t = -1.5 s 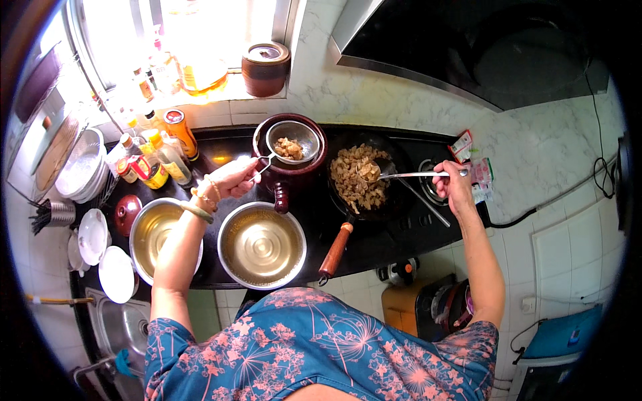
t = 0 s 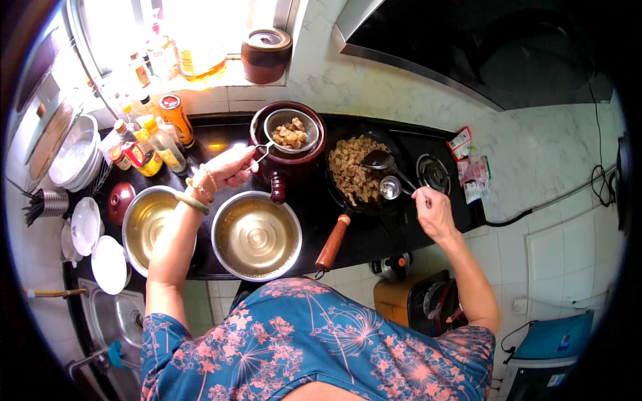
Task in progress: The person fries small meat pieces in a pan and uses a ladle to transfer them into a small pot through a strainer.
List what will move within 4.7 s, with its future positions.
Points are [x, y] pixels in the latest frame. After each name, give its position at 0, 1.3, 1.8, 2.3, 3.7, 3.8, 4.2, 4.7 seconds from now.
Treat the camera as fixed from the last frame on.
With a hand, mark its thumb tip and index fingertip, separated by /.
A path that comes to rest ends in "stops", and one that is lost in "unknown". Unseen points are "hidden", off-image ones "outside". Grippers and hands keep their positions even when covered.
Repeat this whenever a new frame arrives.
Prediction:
long-handled steel ladle: [399, 189] [400, 168] [376, 121] [340, 114] [403, 186] [403, 183] [393, 178] [395, 140]
right hand: [421, 192]/[418, 197] [449, 156]/[441, 164] [424, 98]/[417, 107] [372, 143]/[369, 143] [448, 177]/[439, 184] [448, 174]/[438, 180] [432, 166]/[423, 173] [447, 120]/[438, 129]

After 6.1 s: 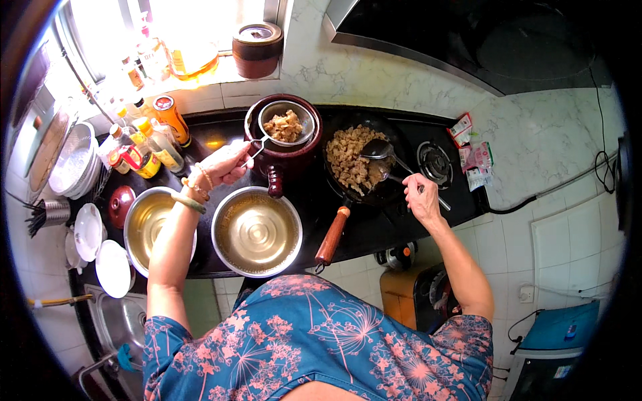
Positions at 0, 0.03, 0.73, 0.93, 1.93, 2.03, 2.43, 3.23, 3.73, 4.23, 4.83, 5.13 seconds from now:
long-handled steel ladle: [392, 178] [391, 179] [403, 176] [404, 169] [358, 106] [335, 109] [339, 102] [389, 183] [401, 170] [395, 152] [317, 111] [322, 106]
right hand: [412, 177]/[408, 183] [412, 176]/[407, 183] [447, 166]/[439, 173] [448, 157]/[440, 164] [400, 82]/[392, 91] [373, 88]/[365, 98] [376, 130]/[372, 131] [418, 174]/[412, 179] [444, 159]/[435, 166] [442, 133]/[434, 142] [352, 99]/[347, 109] [358, 132]/[356, 133]

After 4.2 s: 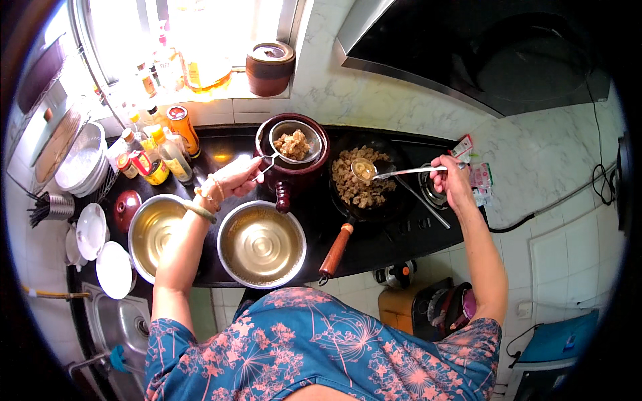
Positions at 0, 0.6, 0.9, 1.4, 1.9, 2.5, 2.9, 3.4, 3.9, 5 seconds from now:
long-handled steel ladle: [397, 172] [327, 132] [332, 128] [403, 201] [389, 205] [401, 190] [400, 165] [344, 129] [337, 124] [396, 205]
right hand: [443, 155]/[434, 163] [360, 121]/[355, 130] [365, 153]/[363, 153] [423, 196]/[419, 203] [423, 196]/[417, 201] [440, 178]/[432, 185] [446, 147]/[438, 156] [382, 104]/[377, 113] [371, 158]/[368, 158] [433, 198]/[426, 203]

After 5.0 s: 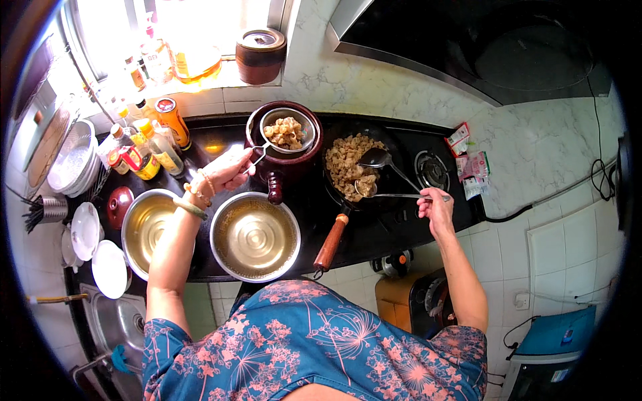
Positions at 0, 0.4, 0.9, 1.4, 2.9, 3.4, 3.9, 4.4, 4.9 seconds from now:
long-handled steel ladle: [392, 194] [396, 190] [397, 181] [393, 141] [395, 192] [386, 193] [397, 186] [390, 143] [308, 117]
right hand: [430, 188]/[423, 192] [439, 182]/[431, 189] [440, 171]/[432, 178] [444, 123]/[436, 132] [429, 185]/[422, 193] [414, 193]/[408, 197] [441, 179]/[432, 185] [442, 125]/[434, 133] [345, 139]/[342, 140]

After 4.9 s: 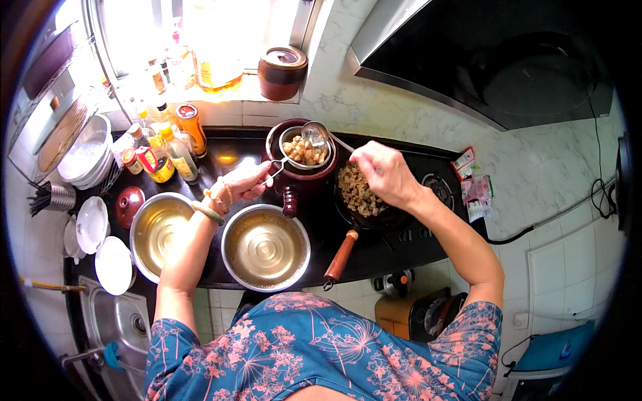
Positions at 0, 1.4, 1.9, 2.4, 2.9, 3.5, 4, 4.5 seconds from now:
long-handled steel ladle: [330, 136] [399, 214] [402, 205] [406, 176] [353, 143] [392, 161] [404, 191] [398, 214]
right hand: [363, 159]/[360, 160] [436, 209]/[429, 213] [442, 198]/[434, 203] [455, 164]/[446, 170] [389, 128]/[380, 137] [436, 167]/[425, 174] [420, 213]/[416, 214] [434, 210]/[427, 214]

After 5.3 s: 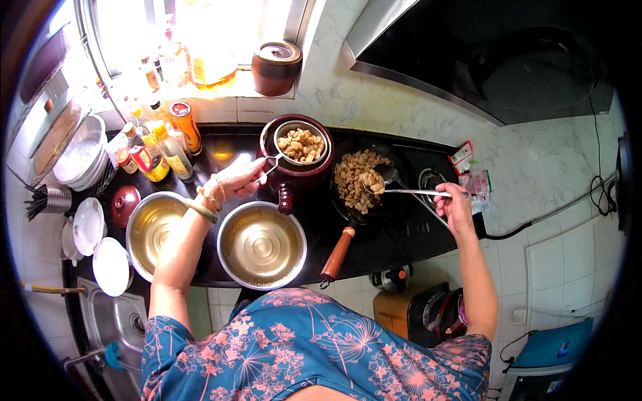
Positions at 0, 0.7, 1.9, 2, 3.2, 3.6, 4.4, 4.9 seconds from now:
long-handled steel ladle: [404, 191] [349, 135] [326, 146] [328, 146] [391, 206] [405, 206] [387, 149] [328, 125]
right hand: [449, 183]/[439, 188] [386, 116]/[376, 127] [357, 165]/[353, 168] [357, 167]/[354, 169] [415, 213]/[411, 213] [443, 204]/[434, 208] [436, 133]/[426, 139] [365, 145]/[360, 147]

